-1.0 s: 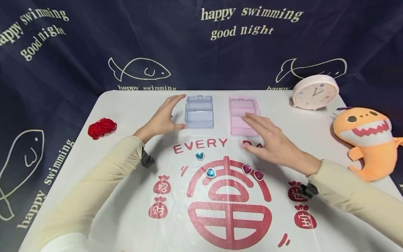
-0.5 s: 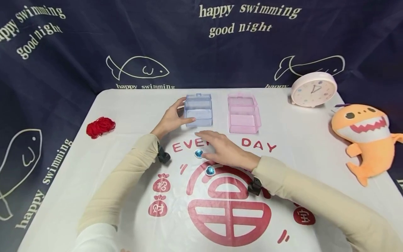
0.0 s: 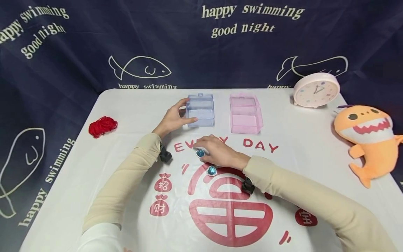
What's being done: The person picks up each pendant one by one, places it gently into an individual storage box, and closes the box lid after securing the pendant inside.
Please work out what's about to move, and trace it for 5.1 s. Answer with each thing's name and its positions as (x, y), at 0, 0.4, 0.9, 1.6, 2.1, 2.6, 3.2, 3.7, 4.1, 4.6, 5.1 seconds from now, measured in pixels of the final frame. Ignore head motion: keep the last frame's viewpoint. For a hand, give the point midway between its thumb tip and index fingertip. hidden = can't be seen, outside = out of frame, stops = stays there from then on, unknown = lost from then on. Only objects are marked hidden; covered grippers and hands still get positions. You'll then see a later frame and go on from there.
blue heart pendant: (201, 153) (200, 153) (198, 137) (194, 104) (194, 112) (194, 113) stops
right hand: (200, 153) (200, 155) (199, 139) (195, 106) (195, 114) (197, 116) (202, 109) (209, 134) (210, 170) (211, 174) (209, 169)

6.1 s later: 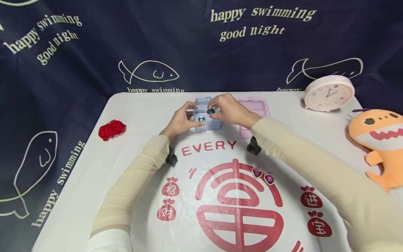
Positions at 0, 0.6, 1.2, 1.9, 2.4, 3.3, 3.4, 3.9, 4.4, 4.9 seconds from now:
blue heart pendant: (211, 111) (210, 118) stops
pink heart pendant: (257, 172) (257, 172) (257, 172) (257, 172) (257, 172) (257, 169) (257, 169) (263, 151) (259, 122) (250, 117)
left hand: (205, 113) (204, 114) (204, 113) (215, 103) (260, 118) (254, 119) stops
right hand: (213, 113) (216, 120) (215, 118) (254, 134) (263, 165) (260, 173) (260, 172) (268, 154) (263, 123) (252, 119)

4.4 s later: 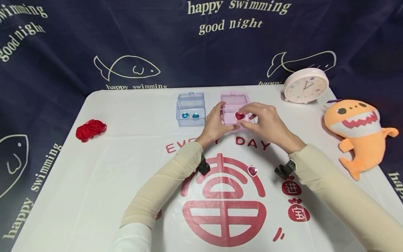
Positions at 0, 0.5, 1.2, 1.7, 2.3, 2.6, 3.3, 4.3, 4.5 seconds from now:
pink heart pendant: (240, 116) (232, 112) (229, 117) stops
pink heart pendant: (253, 171) (253, 171) (253, 171) (253, 171) (253, 171) (253, 171) (252, 173) (256, 137) (254, 122)
right hand: (244, 117) (234, 114) (234, 119) (234, 116) (250, 138) (249, 169) (252, 176) (256, 138) (255, 123)

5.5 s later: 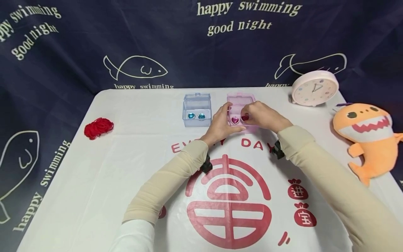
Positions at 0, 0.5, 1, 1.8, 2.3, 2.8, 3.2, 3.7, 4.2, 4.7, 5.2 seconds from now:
left hand: (242, 115) (242, 115) (242, 116) (241, 116) (242, 115) (246, 113) (245, 111) (240, 106) (195, 104) (195, 109) (195, 109)
right hand: (249, 121) (249, 123) (258, 93) (263, 85) (262, 102) (259, 118) (257, 115) (257, 98) (223, 84) (210, 93) (215, 81)

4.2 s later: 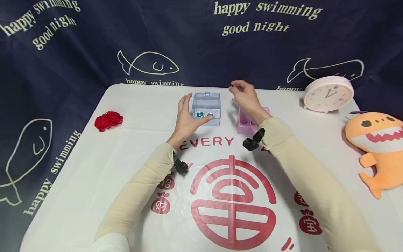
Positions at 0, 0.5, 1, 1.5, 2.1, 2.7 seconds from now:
right hand: (234, 85) (221, 94) (227, 82) (221, 81) (215, 99) (216, 109)

